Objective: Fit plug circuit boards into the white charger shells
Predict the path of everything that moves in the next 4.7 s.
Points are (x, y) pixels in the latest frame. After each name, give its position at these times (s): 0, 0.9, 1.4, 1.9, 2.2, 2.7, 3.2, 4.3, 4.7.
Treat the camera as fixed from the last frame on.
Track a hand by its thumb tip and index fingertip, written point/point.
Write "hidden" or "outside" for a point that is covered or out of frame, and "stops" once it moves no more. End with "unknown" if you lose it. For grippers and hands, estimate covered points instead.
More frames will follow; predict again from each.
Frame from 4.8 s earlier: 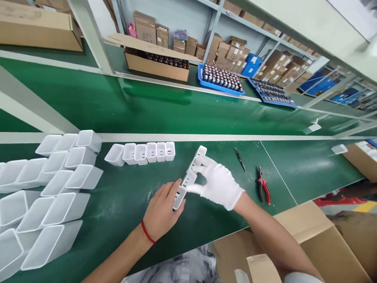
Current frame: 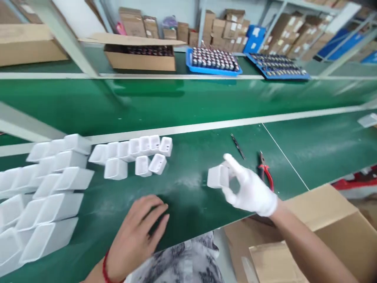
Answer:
white charger shell: (115, 168) (92, 172) (92, 175) (92, 175) (95, 172) (122, 192) (149, 186) (153, 193) (166, 192)
circuit board with white plug: hidden (15, 119) (15, 119) (15, 119) (15, 119) (15, 119) (15, 119) outside (69, 160)
left hand: (164, 213)/(170, 207) (104, 162)/(98, 153) (137, 161)/(128, 144) (147, 168)/(144, 152) (101, 177)/(98, 169) (127, 200)/(128, 197) (160, 196)/(152, 171) (158, 204)/(158, 179) (168, 200)/(168, 180)

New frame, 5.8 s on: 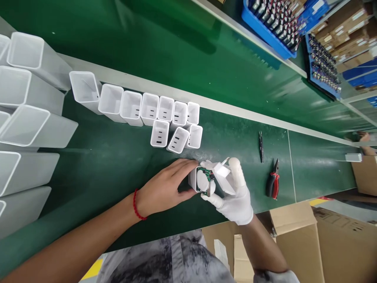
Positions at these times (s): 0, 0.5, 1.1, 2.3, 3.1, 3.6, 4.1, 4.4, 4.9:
white charger shell: (195, 179) (196, 178) (195, 179) (195, 179) (199, 172) (197, 179) (197, 181) (199, 179) (204, 178)
circuit board with white plug: (210, 178) (212, 175) (210, 174) (208, 173) (209, 193) (201, 199) (199, 200) (201, 197) (210, 196)
right hand: (205, 196)/(235, 160) (205, 193)/(232, 161) (204, 194)/(229, 162) (202, 193)/(225, 159) (200, 193)/(198, 156) (187, 197)/(185, 161) (186, 200)/(185, 177) (188, 195)/(186, 170) (206, 186)/(192, 157)

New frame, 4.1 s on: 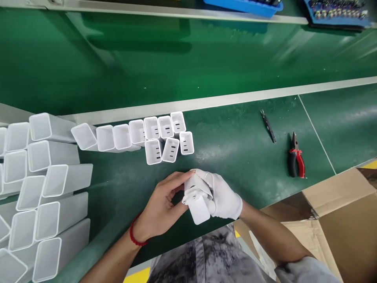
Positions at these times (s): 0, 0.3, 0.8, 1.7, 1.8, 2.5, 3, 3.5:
white charger shell: (196, 186) (197, 184) (198, 183) (191, 183) (189, 185) (212, 184) (197, 99) (178, 77)
white charger shell: (171, 150) (171, 150) (171, 150) (171, 150) (171, 150) (171, 150) (168, 158) (168, 159)
circuit board with white plug: (199, 205) (201, 201) (204, 201) (203, 193) (202, 193) (216, 162) (203, 82) (170, 64)
left hand: (193, 196)/(200, 173) (195, 192)/(200, 171) (194, 191)/(198, 171) (192, 185)/(193, 166) (194, 185)/(192, 167) (175, 174)/(173, 165) (170, 171)/(173, 171) (169, 172)/(171, 174)
right hand: (193, 206)/(188, 184) (194, 200)/(187, 177) (204, 190)/(190, 163) (199, 186)/(185, 176) (200, 194)/(187, 176) (227, 159)/(220, 148) (208, 94)/(213, 77) unknown

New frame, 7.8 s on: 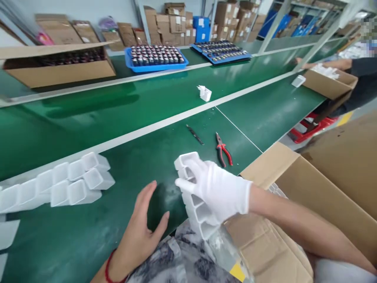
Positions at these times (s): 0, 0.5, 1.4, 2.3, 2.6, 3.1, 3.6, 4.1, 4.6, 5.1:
row of white charger shells: (197, 197) (156, 183) (159, 185) (156, 191) (117, 204) (59, 218) (44, 220) (49, 220) stops
white charger shell: hidden hidden hidden (158, 160) (148, 178) (100, 197) (115, 188) (132, 190) (137, 196) (134, 198)
left hand: (165, 210)/(158, 183) (137, 188)/(130, 164) (147, 169)/(150, 156) (155, 226)/(166, 225) (90, 238)/(100, 235) (14, 247)/(31, 244) (78, 221)/(81, 206) (137, 203)/(125, 181) (141, 210)/(134, 187) (137, 209)/(130, 188)
right hand: (207, 215)/(178, 182) (180, 177)/(168, 146) (165, 222)/(177, 178) (161, 161)/(161, 152) (146, 188)/(149, 167) (103, 209)/(97, 180) (122, 199)/(106, 169) (130, 199)/(116, 171) (39, 158)/(27, 142) (27, 145)/(33, 125)

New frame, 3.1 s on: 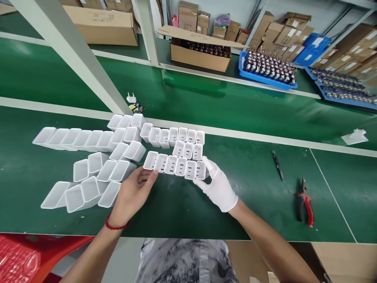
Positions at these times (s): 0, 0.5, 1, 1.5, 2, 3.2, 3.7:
white charger shell: (200, 170) (210, 170) (221, 180) (220, 188) (219, 188) (216, 186) (216, 186)
circuit board with white plug: (135, 105) (135, 105) (135, 105) (135, 105) (151, 98) (225, 176) (224, 179)
left hand: (157, 170)/(152, 170) (186, 178)/(193, 170) (219, 193)/(220, 170) (220, 202)/(220, 178) (218, 198)/(219, 178) (213, 189)/(219, 174) (213, 190)/(218, 175)
right hand: (196, 180)/(201, 155) (207, 180)/(213, 153) (223, 189)/(225, 161) (173, 116)/(173, 101) (179, 105)/(185, 92) (224, 191)/(246, 162) (223, 195)/(238, 161)

